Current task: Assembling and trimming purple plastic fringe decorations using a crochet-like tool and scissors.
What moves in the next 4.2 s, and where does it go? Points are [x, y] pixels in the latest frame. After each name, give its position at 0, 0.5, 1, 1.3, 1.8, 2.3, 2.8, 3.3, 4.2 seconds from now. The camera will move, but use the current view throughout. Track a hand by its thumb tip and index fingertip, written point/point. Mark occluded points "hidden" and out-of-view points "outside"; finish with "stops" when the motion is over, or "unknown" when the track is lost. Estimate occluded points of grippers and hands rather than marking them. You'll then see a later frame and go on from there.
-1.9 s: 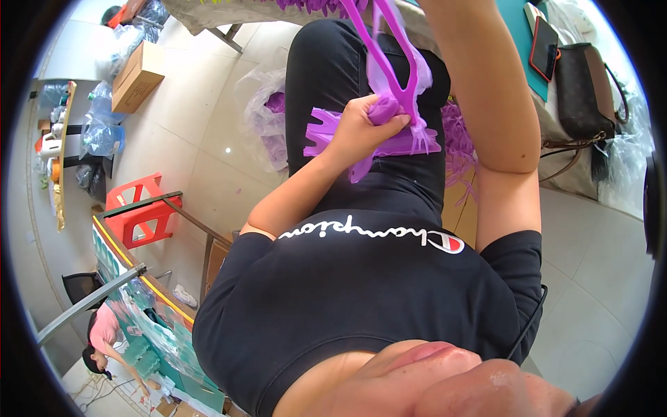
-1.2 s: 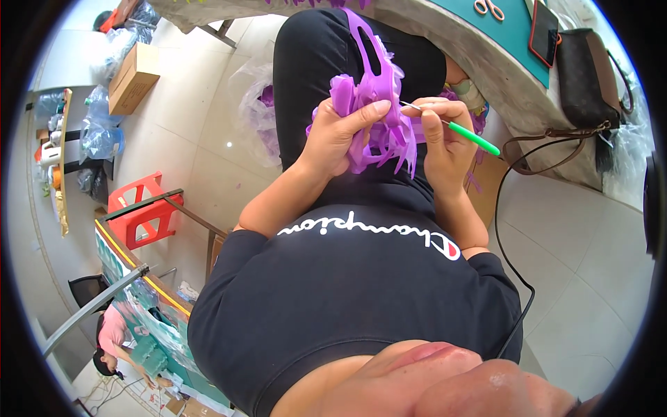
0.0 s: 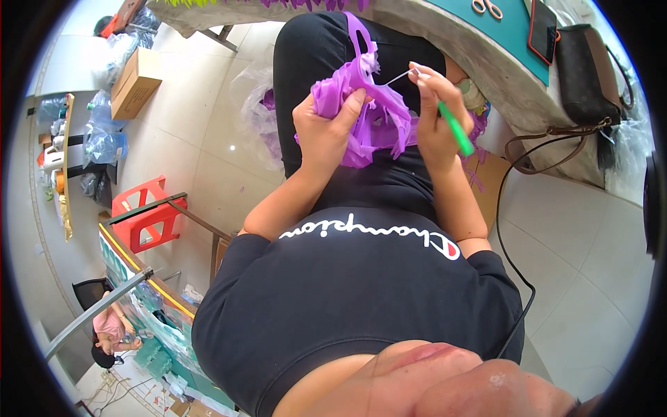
green-handled hook tool: [446, 113] [441, 101] [439, 105] [413, 123] [425, 126] [457, 126] [440, 124] [427, 117] [418, 125]
left hand: [364, 90]/[362, 86] [368, 98]/[368, 93] [368, 98]/[366, 95] [369, 102]/[364, 97] [364, 94]/[371, 88] [376, 103]/[382, 97] [375, 102]/[376, 101] [375, 102]/[374, 98] [372, 99]/[373, 95]
right hand: [420, 85]/[420, 78] [408, 95]/[401, 91] [403, 98]/[400, 92] [390, 102]/[393, 96] [392, 103]/[396, 97] [419, 111]/[418, 104] [402, 107]/[404, 99] [401, 98]/[407, 94] [390, 104]/[390, 97]

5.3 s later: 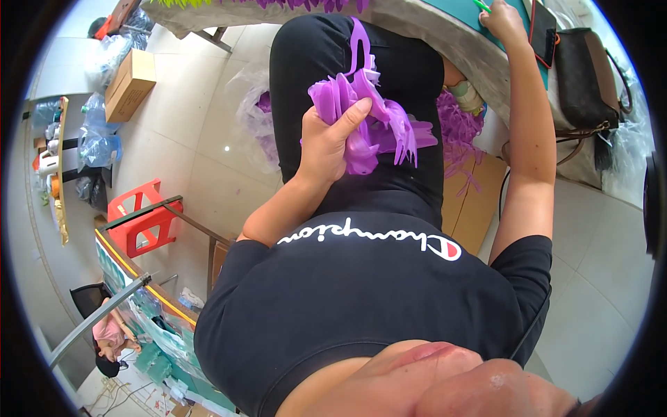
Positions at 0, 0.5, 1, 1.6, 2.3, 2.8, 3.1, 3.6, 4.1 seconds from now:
green-handled hook tool: [483, 6] [444, 158] [439, 158] [437, 159] [436, 153] [435, 105] [430, 103] [446, 93] [423, 150]
pink-handled scissors: hidden [414, 153] [412, 152] [409, 150] [408, 145] [418, 99] [411, 98] [430, 81] [406, 137]
left hand: [367, 100]/[371, 96] [364, 103]/[364, 111] [367, 105]/[368, 111] [368, 106]/[370, 108] [376, 109]/[377, 109] [378, 109]/[377, 105] [371, 111]/[371, 102] [371, 109]/[374, 99] [369, 106]/[367, 99]
right hand: [483, 14]/[492, 17] [411, 170]/[413, 147] [407, 169]/[410, 148] [406, 168]/[409, 147] [410, 162]/[411, 142] [406, 114]/[414, 88] [394, 111]/[404, 86] [421, 96]/[427, 76] [401, 153]/[400, 135]

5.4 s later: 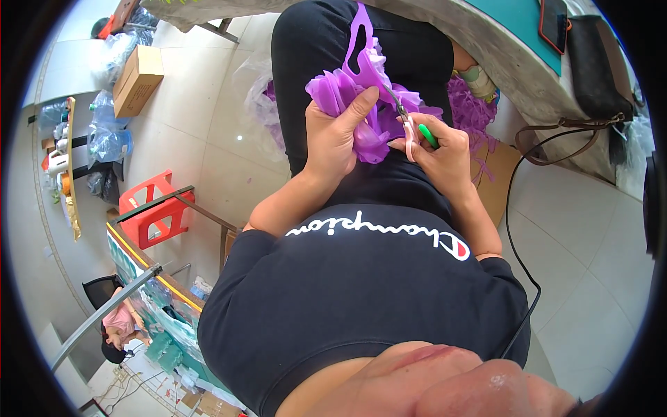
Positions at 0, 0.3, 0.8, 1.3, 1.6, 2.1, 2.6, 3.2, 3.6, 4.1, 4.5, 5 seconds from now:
bundle of purple plastic straps: [363, 104] [364, 104] [368, 106] [375, 109] [368, 107] [341, 103] [337, 105] [352, 104] [349, 117] [356, 136] stops
green-handled hook tool: [427, 134] [427, 134] [473, 112] [436, 80] [488, 71] [513, 107] [396, 60] [406, 54] [435, 65] [438, 87] [436, 87] [430, 88]
pink-handled scissors: [405, 123] [405, 122] [463, 120] [429, 76] [479, 65] [504, 104] [386, 66] [396, 54] [415, 49] [417, 79] [413, 78] [409, 78]
left hand: [371, 93]/[368, 88] [375, 96]/[371, 94] [378, 97]/[375, 78] [377, 94]/[379, 94] [353, 88]/[365, 83] [301, 59]/[307, 57] [326, 67]/[320, 71] [344, 68]/[354, 64] [340, 71]/[362, 73] [357, 89]/[380, 105] stops
right hand: [408, 138]/[404, 119] [408, 138]/[404, 118] [438, 121]/[439, 110] [400, 91]/[411, 78] [471, 68]/[477, 65] [504, 103]/[509, 101] [367, 83]/[370, 60] [362, 70]/[373, 57] [420, 53]/[413, 28] [425, 68]/[410, 46] [424, 68]/[407, 44] [421, 70]/[398, 45]

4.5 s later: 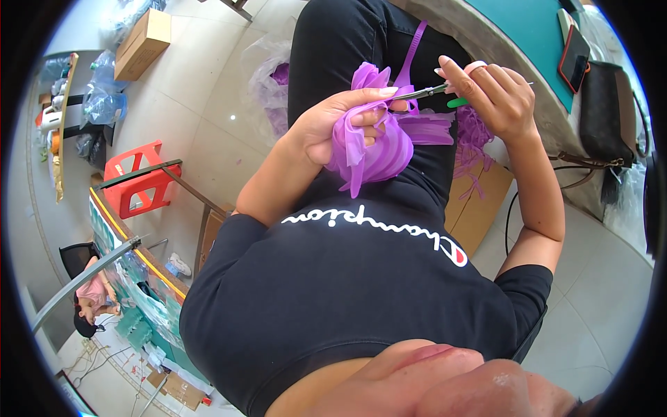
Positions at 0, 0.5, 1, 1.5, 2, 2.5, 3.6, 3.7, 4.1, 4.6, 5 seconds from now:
bundle of purple plastic straps: [373, 136] [374, 135] [373, 134] [376, 116] [374, 120] [332, 89] [347, 106] [361, 112] [369, 118] [373, 134] [352, 123]
green-handled hook tool: [460, 102] [454, 102] [448, 104] [460, 85] [445, 92] [554, 152] [439, 58] [423, 63] [415, 57] [424, 75] [425, 55]
pink-handled scissors: [440, 89] [436, 89] [431, 90] [450, 76] [434, 95] [567, 146] [452, 60] [435, 58] [428, 50] [440, 90] [437, 55]
left hand: [381, 89]/[404, 107] [381, 88]/[403, 107] [385, 88]/[408, 107] [372, 68]/[388, 79] [377, 74]/[379, 71] [269, 25]/[273, 25] [325, 49]/[317, 50] [356, 72]/[350, 51] [382, 107]/[388, 95] [390, 110]/[392, 100] [352, 53]/[384, 58]
right hand: [450, 81]/[443, 55] [447, 83]/[435, 55] [441, 84]/[428, 57] [416, 96]/[424, 76] [397, 94]/[415, 81] [529, 126]/[540, 130] [408, 72]/[424, 64] [396, 78]/[412, 69] [391, 66]/[409, 64] [401, 85]/[413, 82] [402, 65]/[408, 65]

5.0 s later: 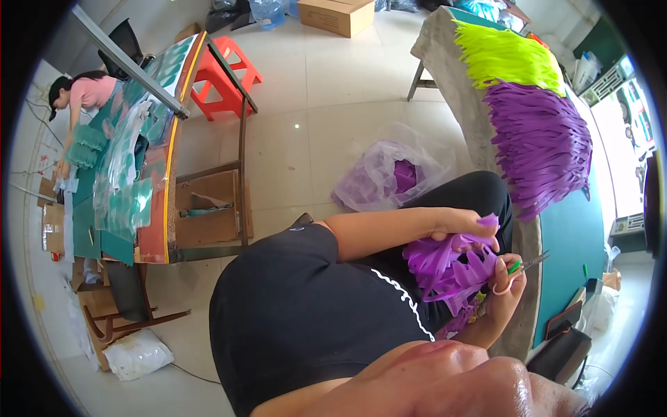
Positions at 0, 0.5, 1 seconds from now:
green-handled hook tool: [514, 268] [506, 263] [513, 250]
pink-handled scissors: [518, 273] [505, 275] [513, 260]
left hand: [497, 237]/[495, 249] [483, 257]/[482, 261] [474, 246]/[478, 242]
right hand: [502, 263]/[502, 264] [491, 256]/[502, 257] [509, 251]/[515, 256]

